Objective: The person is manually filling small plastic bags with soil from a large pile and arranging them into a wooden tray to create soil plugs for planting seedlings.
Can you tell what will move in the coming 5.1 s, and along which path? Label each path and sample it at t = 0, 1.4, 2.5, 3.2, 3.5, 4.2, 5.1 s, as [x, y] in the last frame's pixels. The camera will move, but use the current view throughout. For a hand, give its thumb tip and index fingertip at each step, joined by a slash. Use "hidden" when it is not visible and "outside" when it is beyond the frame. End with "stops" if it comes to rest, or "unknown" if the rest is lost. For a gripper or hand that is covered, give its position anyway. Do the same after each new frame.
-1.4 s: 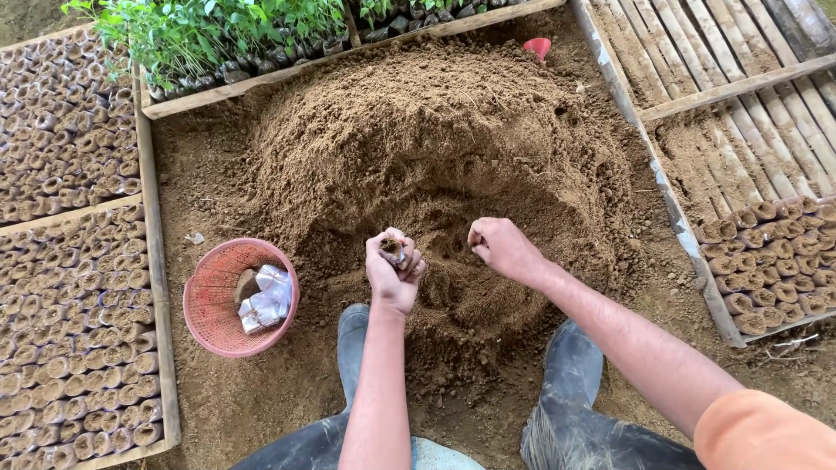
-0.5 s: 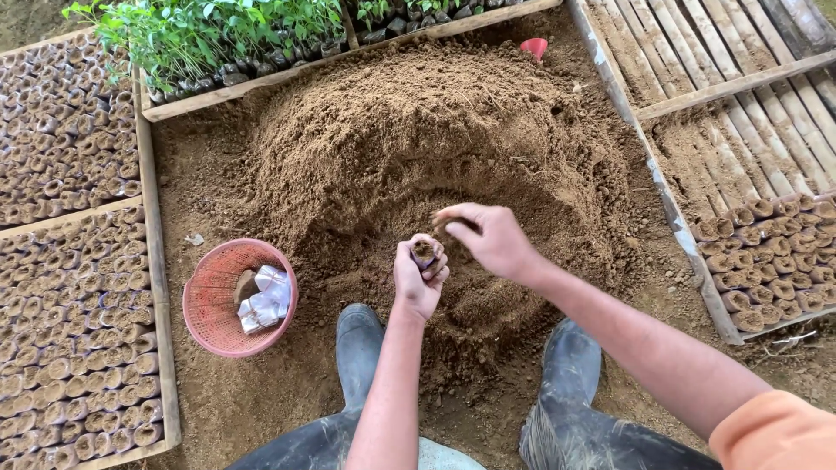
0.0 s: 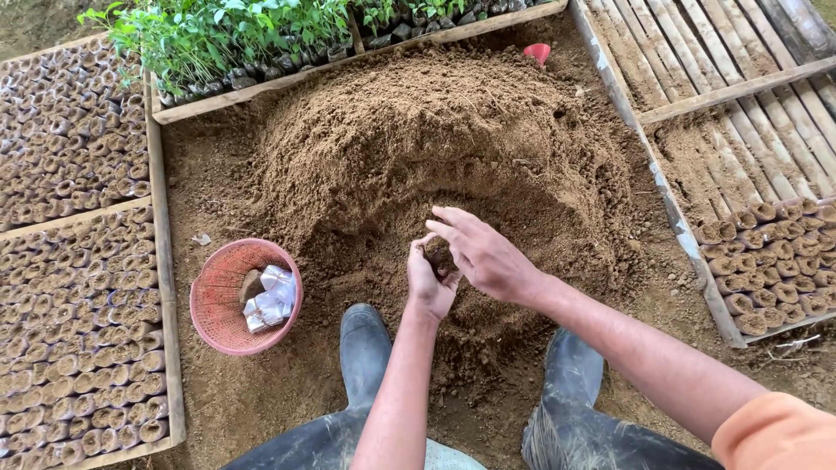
small soil-filled plastic bag: [439, 256] [408, 254] [435, 254] [433, 255] [417, 259] [415, 257] [440, 261]
left hand: [423, 233]/[437, 244] [402, 235]/[413, 246] [423, 237]/[439, 244] [424, 236]/[436, 253] [411, 239]/[429, 250] [407, 242]/[424, 255] [432, 243]/[446, 250]
right hand: [453, 243]/[431, 226] [466, 287]/[446, 279] [470, 254]/[426, 239] [470, 259]/[424, 247] [468, 256]/[450, 227] [485, 228]/[463, 223] [460, 270]/[424, 254]

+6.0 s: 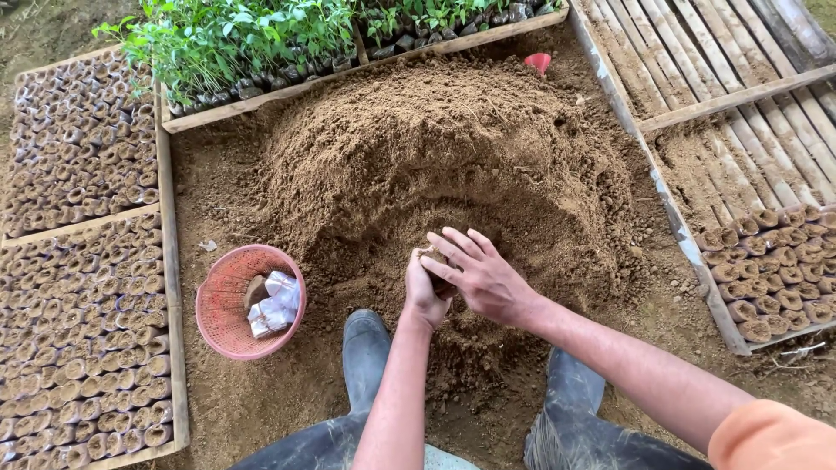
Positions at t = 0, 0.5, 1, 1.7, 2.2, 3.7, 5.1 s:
small soil-filled plastic bag: [438, 268] [410, 263] [415, 260] [441, 266] [440, 266] [405, 258] [441, 267]
left hand: [421, 243]/[440, 253] [405, 248]/[422, 255] [403, 250]/[420, 257] [435, 244]/[451, 250] [427, 247]/[442, 260] [397, 244]/[412, 251] [430, 248]/[446, 255]
right hand: [458, 276]/[421, 260] [482, 282]/[466, 279] [493, 237]/[474, 229] [466, 277]/[428, 249] [460, 275]/[427, 256] [481, 268]/[467, 250] [461, 273]/[425, 258]

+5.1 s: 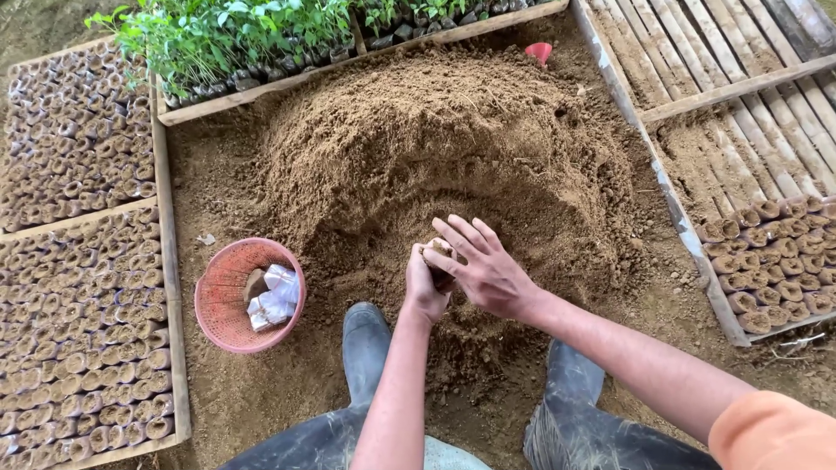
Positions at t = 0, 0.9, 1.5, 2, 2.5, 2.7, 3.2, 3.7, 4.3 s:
small soil-filled plastic bag: [439, 262] [441, 264] [433, 264] [433, 267] [445, 271] [450, 272] [497, 246] [552, 228] outside
left hand: [427, 243]/[444, 250] [430, 242]/[447, 252] [423, 247]/[440, 258] [417, 251]/[436, 258] [412, 250]/[445, 228] [415, 248]/[443, 233] [452, 233]/[462, 247] [446, 235]/[441, 238] [438, 244]/[395, 222]
right hand: [459, 268]/[423, 253] [476, 269]/[426, 256] [473, 264]/[424, 250] [464, 269]/[423, 243] [444, 290]/[439, 256] [449, 288]/[443, 257] [491, 268]/[491, 249] [552, 250]/[547, 236] [807, 177]/[822, 176]

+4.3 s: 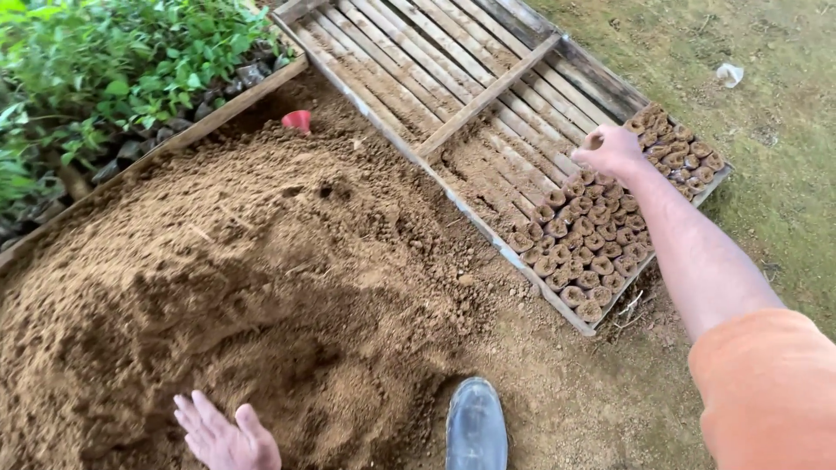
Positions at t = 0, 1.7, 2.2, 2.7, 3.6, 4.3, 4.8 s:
small soil-filled plastic bag: [592, 144] [592, 162] [588, 162] [586, 166] hidden hidden hidden
right hand: [571, 162]/[581, 158] [588, 158]/[582, 155] [595, 157]/[585, 154] [586, 169]/[577, 163] [307, 462]/[277, 412] [254, 381]/[269, 379] [304, 441]/[288, 402]

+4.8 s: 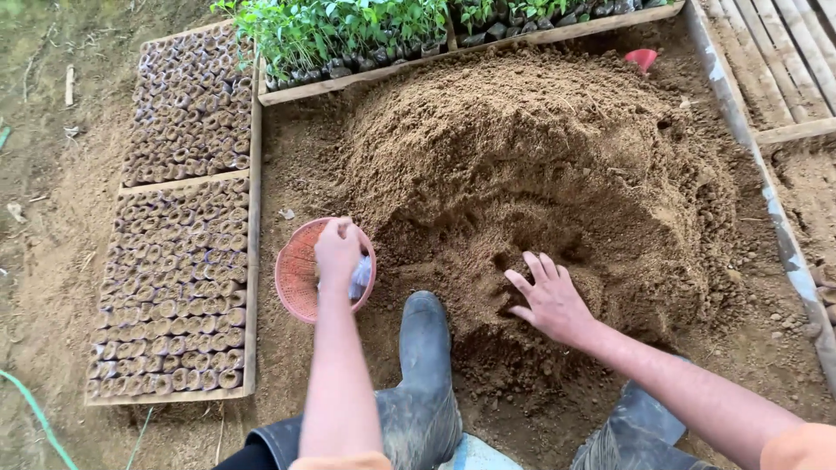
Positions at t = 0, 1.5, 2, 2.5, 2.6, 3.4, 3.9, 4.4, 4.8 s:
small empty clear plastic bag: hidden hidden [326, 254] [513, 247] [515, 252] [525, 227] [533, 225] stops
left hand: [356, 228]/[353, 225] [341, 270]/[341, 280] [352, 253]/[339, 246] [507, 249]/[496, 209] [516, 246]/[505, 205] [522, 231]/[525, 230] [524, 226]/[532, 239] [489, 213]/[513, 231] [504, 213]/[515, 220]
right hand: [510, 309]/[512, 275] [530, 292]/[523, 263] [535, 268]/[530, 267] [518, 242]/[514, 241] [514, 250]/[516, 244] [526, 229]/[527, 231] [526, 218]/[524, 226] [532, 216]/[531, 230] [530, 217]/[529, 233]

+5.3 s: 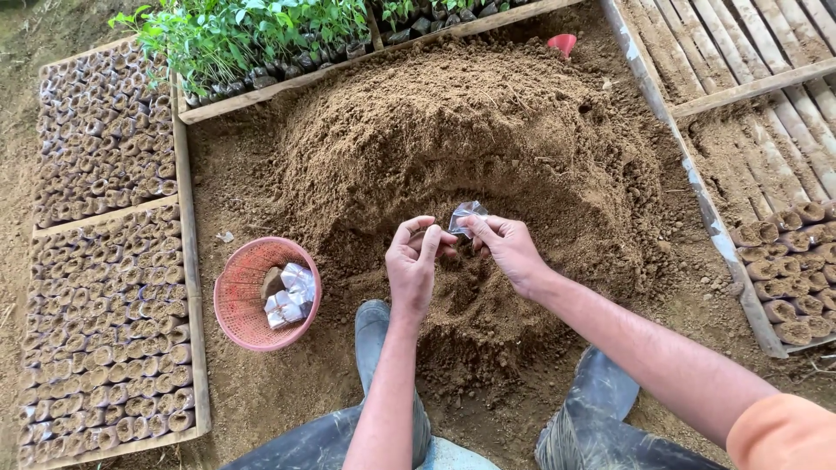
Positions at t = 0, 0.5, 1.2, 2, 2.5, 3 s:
small empty clear plastic bag: [466, 218] [458, 229] [451, 236] [449, 230] [433, 237] [395, 230]
left hand: [436, 227]/[435, 219] [438, 226]/[423, 211] [440, 226]/[417, 207] [438, 229]/[430, 210] [429, 231]/[398, 208] [361, 218]/[347, 208]
right hand: [468, 214]/[461, 226] [455, 224]/[445, 222] [453, 232]/[451, 235] [443, 249]/[445, 228] [458, 271]/[451, 232] [464, 314]/[479, 251]

